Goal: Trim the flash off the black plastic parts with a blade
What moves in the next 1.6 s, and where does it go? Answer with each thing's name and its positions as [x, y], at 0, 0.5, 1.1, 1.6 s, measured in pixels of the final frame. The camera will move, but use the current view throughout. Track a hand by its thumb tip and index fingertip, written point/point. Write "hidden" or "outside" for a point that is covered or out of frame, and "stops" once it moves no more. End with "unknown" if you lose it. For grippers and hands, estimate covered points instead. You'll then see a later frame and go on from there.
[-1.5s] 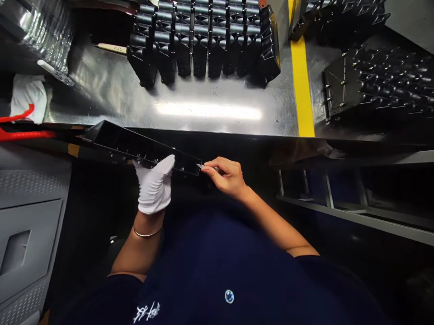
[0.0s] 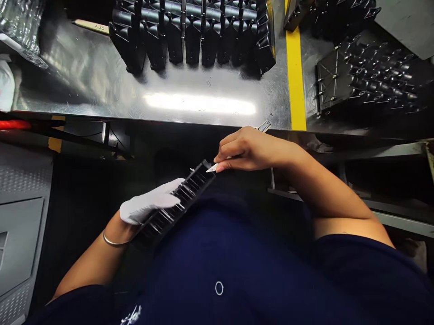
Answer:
black ribbed plastic part: [176, 202] [187, 195] [191, 192] [195, 165]
slim metal craft knife: [240, 144] [225, 144] [236, 158] [242, 151]
left hand: [183, 199]/[196, 191] [195, 187]/[199, 185] [198, 186]/[197, 178] [199, 183]/[179, 154]
right hand: [218, 172]/[219, 170] [212, 138]/[210, 148] [208, 152]/[217, 164] [211, 168]/[223, 158]

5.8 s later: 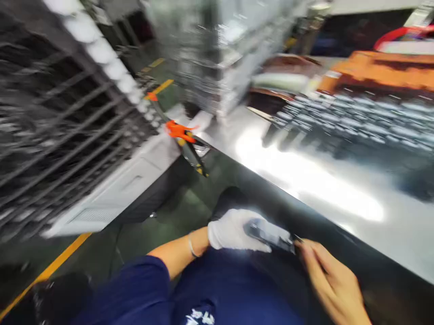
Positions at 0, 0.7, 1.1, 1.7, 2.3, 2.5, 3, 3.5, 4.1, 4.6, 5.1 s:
black ribbed plastic part: [270, 235] [270, 247] [277, 274] [267, 249] [265, 250] [267, 250] [268, 251] [284, 222] [264, 226] stops
slim metal craft knife: [307, 246] [345, 292] [336, 285] [336, 282] [328, 274] [326, 273] [329, 281] [334, 266] [311, 252] [301, 243] [307, 259]
left hand: [278, 257]/[275, 234] [269, 257]/[278, 238] [268, 273]/[291, 269] [273, 269]/[271, 242] [270, 261]/[270, 245] [274, 263]/[276, 248] [274, 263]/[272, 246] [260, 208]/[248, 190] [263, 220]/[270, 219] [263, 224]/[271, 224] [261, 224]/[270, 224]
right hand: [301, 249]/[293, 244] [311, 268]/[306, 277] [307, 260]/[302, 271] [298, 300]/[306, 275] [286, 282]/[303, 274] [289, 284]/[301, 267] [296, 294]/[320, 295] [312, 245]/[303, 242] [312, 246]/[292, 229] [304, 240]/[298, 245] [300, 251]/[294, 251]

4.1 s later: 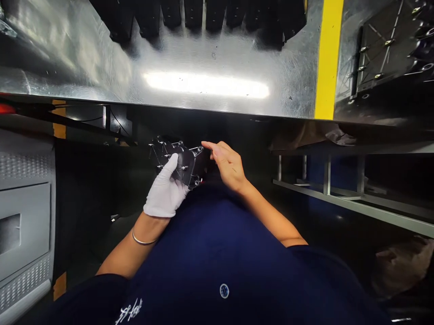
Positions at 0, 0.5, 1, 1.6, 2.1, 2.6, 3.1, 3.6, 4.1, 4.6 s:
black ribbed plastic part: [180, 162] [181, 164] [180, 163] [180, 166] [179, 164] [183, 167] [191, 163] [177, 156] [168, 159] [174, 162]
slim metal craft knife: [217, 155] [213, 152] [216, 163] [228, 183] [226, 173] [228, 177] [253, 151] [223, 163] [216, 172] [219, 167]
left hand: [177, 157]/[182, 151] [179, 161]/[186, 154] [178, 161]/[184, 156] [187, 181]/[192, 163] [185, 166]/[187, 164] [186, 165]/[193, 164] unknown
right hand: [213, 150]/[200, 146] [210, 149]/[214, 154] [207, 162]/[208, 163] [206, 215]/[224, 196] [204, 190]/[220, 179] [214, 183]/[226, 180] [230, 163]/[231, 143] [207, 167]/[207, 172] [202, 184]/[204, 176] [198, 184]/[216, 174]

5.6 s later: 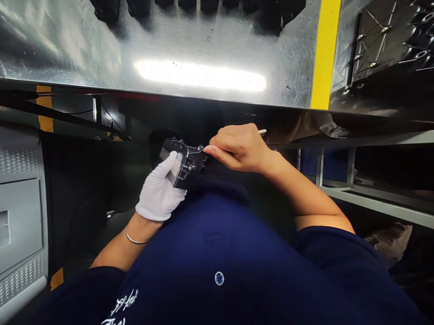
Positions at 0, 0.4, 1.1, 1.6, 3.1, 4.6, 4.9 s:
black ribbed plastic part: [182, 161] [192, 165] [175, 147] [179, 152] [132, 145] [143, 147] [167, 151]
slim metal craft knife: [232, 142] [232, 173] [210, 147] [216, 151] [210, 164] [228, 159] [240, 169]
left hand: [175, 155]/[177, 148] [180, 157]/[184, 151] [173, 151]/[172, 149] [172, 151]/[168, 145] [175, 161]/[171, 155] [182, 157]/[176, 149] [188, 161]/[187, 154]
right hand: [205, 150]/[216, 154] [222, 180]/[234, 184] [201, 143]/[198, 153] [209, 152]/[204, 158] [201, 163]/[204, 175] [206, 155]/[210, 167] [213, 189]/[231, 189]

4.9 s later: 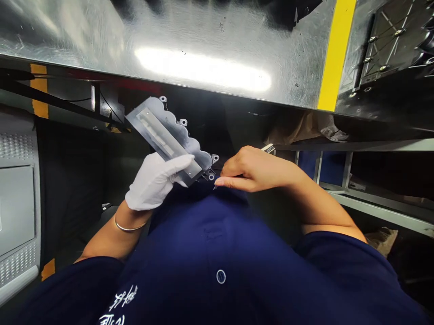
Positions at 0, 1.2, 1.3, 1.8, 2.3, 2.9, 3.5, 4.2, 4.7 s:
black ribbed plastic part: [171, 143] [189, 151] [189, 151] [208, 151] [199, 178] [197, 177] [199, 175] [198, 181] [195, 176]
slim metal craft knife: [244, 165] [250, 149] [247, 155] [240, 155] [234, 162] [223, 158] [230, 169] [224, 178] [220, 170]
left hand: [192, 155]/[191, 148] [198, 154]/[198, 156] [197, 152]/[199, 154] [200, 154]/[200, 153] [199, 153]/[193, 163] [200, 150]/[191, 164] [197, 153]/[190, 163] [202, 154]/[191, 166] [199, 150]/[185, 164]
right hand: [216, 184]/[234, 185] [213, 184]/[231, 168] [214, 186]/[223, 165] [206, 165]/[213, 129] [213, 160]/[208, 162] [218, 154]/[217, 168] [222, 167]/[224, 182] [217, 178]/[232, 189] [203, 195]/[225, 180]

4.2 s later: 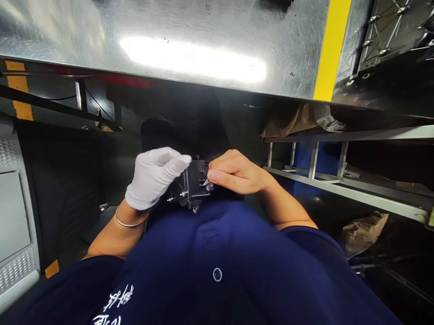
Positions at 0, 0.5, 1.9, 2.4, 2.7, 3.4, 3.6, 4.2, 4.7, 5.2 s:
black ribbed plastic part: [191, 182] [187, 177] [185, 169] [187, 169] [186, 167] [185, 167] [186, 169] [185, 170] [186, 171] [188, 176]
slim metal craft knife: [217, 178] [214, 169] [218, 155] [220, 164] [215, 149] [226, 144] [227, 144] [229, 153] [232, 151] [223, 166]
left hand: [193, 153]/[182, 166] [191, 149]/[177, 165] [179, 136]/[162, 160] [185, 135]/[166, 161] [189, 140]/[179, 156] [184, 129]/[182, 150] [186, 131]/[184, 150] [187, 138]/[178, 157] [187, 137]/[180, 157] [190, 144]/[179, 161]
right hand: [209, 178]/[226, 189] [196, 197]/[219, 179] [195, 173]/[211, 161] [201, 183]/[216, 181] [204, 152]/[211, 155] [212, 143]/[206, 147] [212, 143]/[207, 147] [208, 152]/[208, 157] [211, 152]/[211, 156] [211, 167]/[224, 182]

